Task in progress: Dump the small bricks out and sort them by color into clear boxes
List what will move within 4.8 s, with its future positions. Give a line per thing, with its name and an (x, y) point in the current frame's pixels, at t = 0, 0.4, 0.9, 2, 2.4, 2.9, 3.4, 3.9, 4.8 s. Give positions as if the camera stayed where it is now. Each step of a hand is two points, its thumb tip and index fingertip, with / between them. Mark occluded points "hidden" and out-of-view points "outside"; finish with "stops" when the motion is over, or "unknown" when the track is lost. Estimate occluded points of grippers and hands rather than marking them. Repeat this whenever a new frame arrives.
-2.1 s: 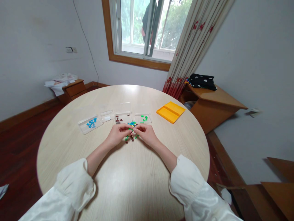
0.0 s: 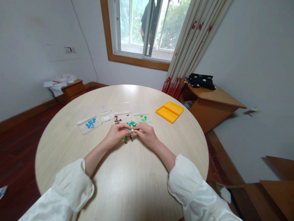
right hand: (132, 130)/(130, 131) (131, 131)/(130, 132) (132, 131)/(130, 130) (133, 131)/(131, 132) (133, 131)/(131, 131) (133, 131)/(131, 131) (132, 131)/(130, 131) (132, 130)/(130, 131) (138, 135)/(137, 137)

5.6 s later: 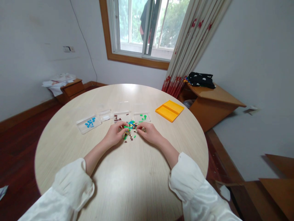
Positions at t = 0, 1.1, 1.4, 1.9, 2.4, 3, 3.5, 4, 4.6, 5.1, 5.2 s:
small green brick: (127, 128) (138, 119) stops
small green brick: (135, 136) (135, 136) (135, 136) (135, 136) (134, 136) (136, 128) (134, 129) (134, 129) (132, 127) stops
left hand: (128, 128)/(128, 128) (137, 114)/(134, 118) (133, 125)/(134, 125) (130, 125)/(131, 126) (125, 122)/(126, 123) (131, 128)/(130, 130) (132, 130)/(132, 132) (133, 130)/(134, 130) (131, 127)/(132, 128) stops
right hand: (137, 130)/(135, 132) (138, 129)/(136, 130) (138, 126)/(135, 125) (136, 128)/(134, 128) (135, 137)/(133, 138) (136, 127)/(135, 128) (134, 129)/(133, 131) (134, 130)/(133, 133) (133, 128)/(132, 128) stops

